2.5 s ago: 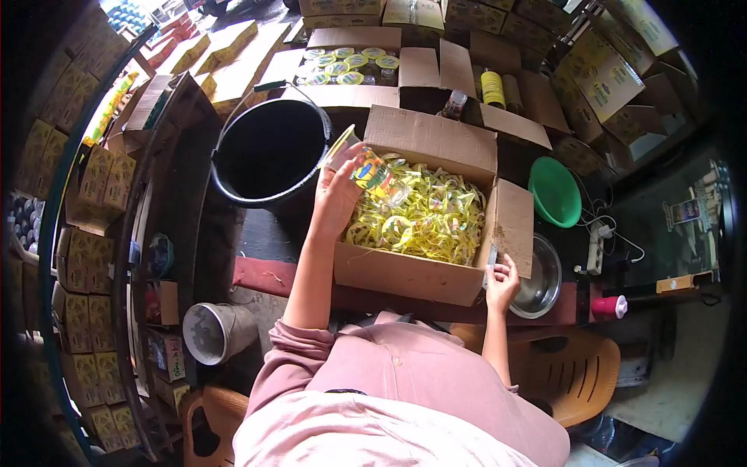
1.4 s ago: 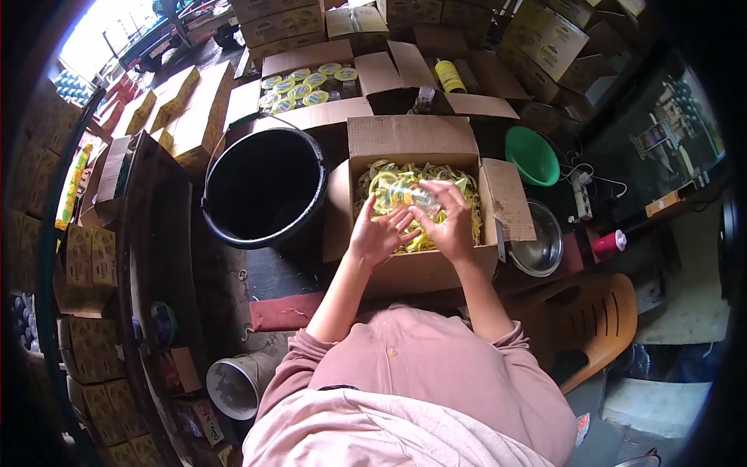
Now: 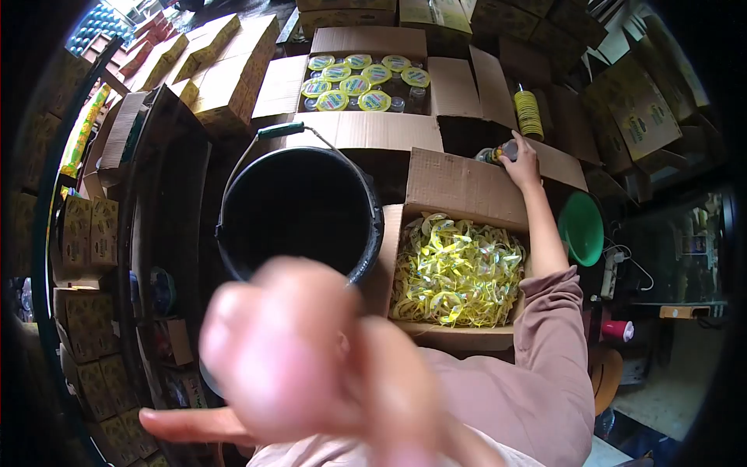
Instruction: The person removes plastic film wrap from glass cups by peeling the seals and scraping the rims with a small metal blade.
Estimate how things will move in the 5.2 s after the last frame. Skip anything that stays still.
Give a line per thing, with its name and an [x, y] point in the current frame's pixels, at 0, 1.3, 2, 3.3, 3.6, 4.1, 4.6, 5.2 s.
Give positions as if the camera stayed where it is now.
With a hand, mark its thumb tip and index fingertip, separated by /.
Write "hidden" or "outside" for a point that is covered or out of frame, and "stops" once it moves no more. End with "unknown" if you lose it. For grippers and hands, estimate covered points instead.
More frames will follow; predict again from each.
clear printed cup with yellow rim: [373, 103] [373, 102] [374, 95] [458, 381] [441, 381] [317, 251] [321, 238] [320, 243]
small metal blade: [536, 358] [536, 358] [536, 358] [536, 358] [536, 358] [530, 321] [548, 318] [327, 259]
yellow printed film seal: [373, 100] [374, 101] [374, 94] [476, 386] [441, 381] [302, 232] [322, 233] [321, 238]
left hand: [157, 446]/[265, 406] [332, 253]/[313, 236] [333, 256]/[313, 239] outside [438, 375]/[442, 340] [329, 256]/[321, 229] [349, 251]/[325, 225] [348, 249]/[317, 224]
right hand: [503, 156]/[514, 129] [361, 107]/[390, 88] [354, 95]/[383, 75] [465, 397]/[477, 367] [444, 417]/[472, 391] [527, 332]/[537, 331] [540, 330]/[548, 319] [358, 268]/[347, 252]

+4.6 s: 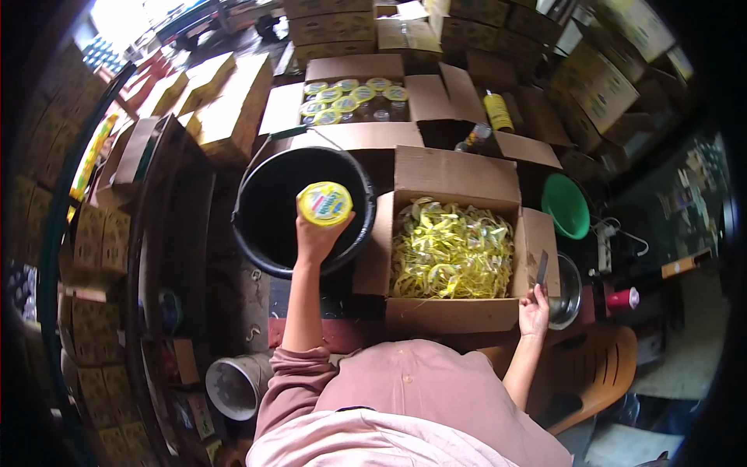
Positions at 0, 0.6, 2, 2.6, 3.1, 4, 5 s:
clear printed cup with yellow rim: [324, 207] [324, 208] [334, 217] [334, 218] [338, 219] [318, 241] [312, 242]
small metal blade: [540, 271] [328, 198] [339, 205] [337, 208] [346, 211] [439, 253] [446, 245]
yellow printed film seal: [326, 203] [324, 205] [334, 214] [334, 215] [339, 216] [336, 229] [337, 235]
left hand: [349, 216]/[328, 194] [347, 212]/[321, 192] [353, 227]/[341, 203] [355, 228]/[342, 202] [357, 228]/[347, 206] [338, 239]/[319, 211] [325, 241]/[322, 225]
right hand: [537, 287]/[543, 278] [356, 213]/[346, 198] [375, 204]/[357, 204] [361, 205]/[346, 206] [367, 204]/[356, 212] [450, 269]/[452, 257] [455, 264]/[457, 250]

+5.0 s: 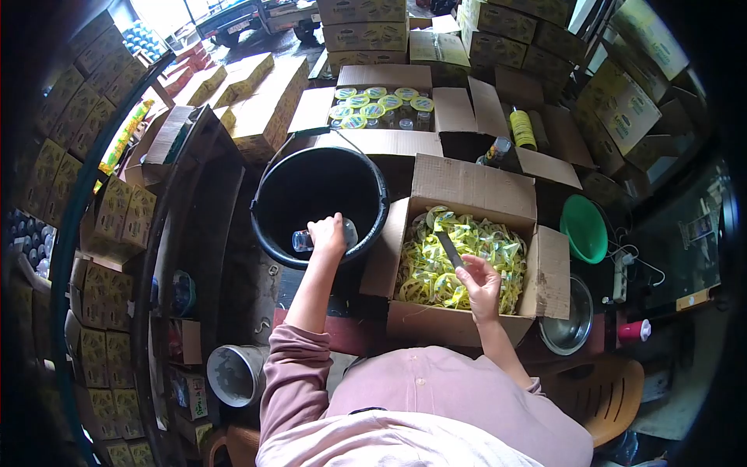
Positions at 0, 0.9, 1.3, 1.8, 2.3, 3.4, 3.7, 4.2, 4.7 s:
clear printed cup with yellow rim: [324, 237] [327, 223] [310, 240] [314, 213] [314, 216] [364, 206] [446, 227] [471, 255] [477, 259]
small metal blade: [449, 250] [464, 252] [523, 274] [552, 300] [551, 293] [523, 264] [535, 236] [503, 247] [500, 251]
yellow printed film seal: [349, 233] [351, 226] [333, 241] [332, 206] [328, 216] [375, 175] [452, 217] [480, 247] [485, 252]
left hand: [338, 238]/[336, 222] [336, 223]/[341, 211] [330, 256]/[315, 237] [335, 217]/[317, 196] [331, 229]/[313, 209] [368, 187]/[365, 179] [458, 257]/[446, 208] [472, 285]/[465, 232] [484, 290]/[480, 239]
right hand: [458, 271]/[462, 257] [469, 274]/[475, 260] [520, 297]/[528, 284] [548, 322]/[557, 311] [547, 315]/[554, 304] [516, 281]/[521, 270] [529, 256]/[535, 250] [529, 256]/[525, 247] [525, 265]/[524, 254]

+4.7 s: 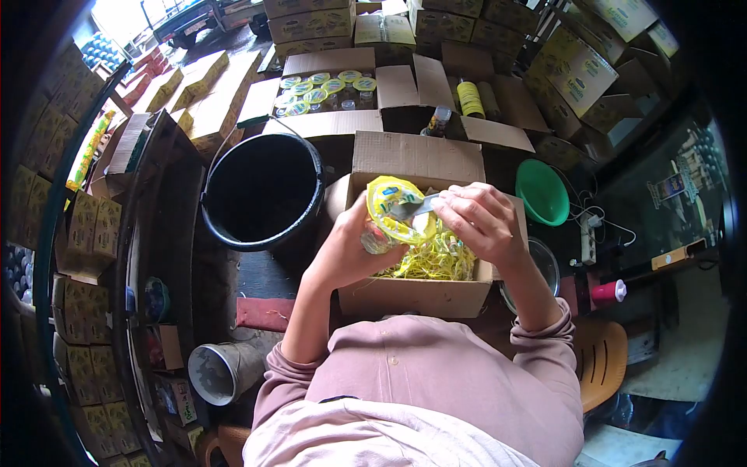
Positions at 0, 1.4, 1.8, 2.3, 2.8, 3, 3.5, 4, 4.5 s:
clear printed cup with yellow rim: [393, 217] [422, 223] [421, 221] [420, 227] [410, 244] [412, 244] [418, 218] [420, 244] [425, 214]
small metal blade: [417, 207] [443, 208] [440, 206] [441, 206] [443, 203] [443, 199] [447, 197] stops
yellow printed film seal: [402, 209] [431, 211] [428, 211] [427, 215] [426, 219] [425, 218] [425, 206] [434, 220] [434, 204]
left hand: [406, 248]/[395, 197] [439, 250]/[420, 202] [433, 242]/[413, 198] [433, 257]/[426, 210] [416, 270]/[435, 238] [403, 266]/[441, 254] [428, 240]/[414, 198] [425, 273]/[441, 255] [426, 242]/[421, 189]
right hand: [447, 219]/[442, 206] [455, 212]/[454, 184] [456, 210]/[452, 182] [448, 216]/[444, 187] [445, 215]/[443, 187] [441, 214]/[443, 183] [449, 204]/[445, 174] [449, 214]/[449, 186] [458, 200]/[456, 170]

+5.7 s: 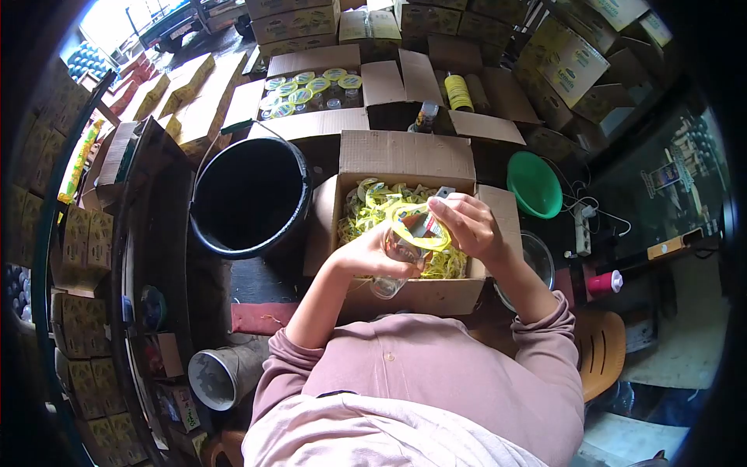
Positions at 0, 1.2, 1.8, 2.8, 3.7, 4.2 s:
clear printed cup with yellow rim: [405, 248] [392, 256] [401, 235] [402, 221] [393, 215] [402, 224]
small metal blade: [432, 210] [456, 180] [450, 221] [457, 212] [435, 211] [440, 205]
yellow printed film seal: [419, 226] [446, 168] hidden hidden hidden hidden
left hand: [414, 274]/[432, 230] [373, 294]/[422, 265] [409, 270]/[416, 223] [406, 251]/[381, 184] [412, 243]/[378, 185] [409, 252]/[387, 189]
right hand: [437, 222]/[431, 196] [458, 187]/[454, 175] [459, 238]/[456, 224] [453, 222]/[458, 212] [433, 228]/[438, 215] [440, 225]/[442, 209]

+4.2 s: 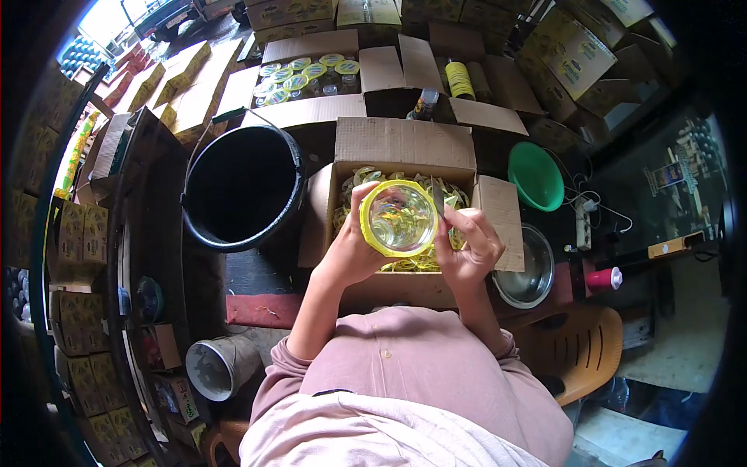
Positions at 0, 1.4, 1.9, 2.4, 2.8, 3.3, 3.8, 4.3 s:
left hand: [405, 248]/[383, 182] [412, 239]/[390, 181] [413, 246]/[394, 185] [412, 246]/[394, 185] [419, 251]/[408, 189] [422, 242]/[404, 181] [425, 248]/[414, 190] [418, 253]/[416, 197]
right hand: [439, 221]/[441, 205] [440, 220]/[455, 197] [444, 218]/[472, 190] [446, 217]/[473, 189] [446, 215]/[482, 184] [442, 225]/[455, 206] [449, 218]/[454, 200] [444, 216]/[447, 194]

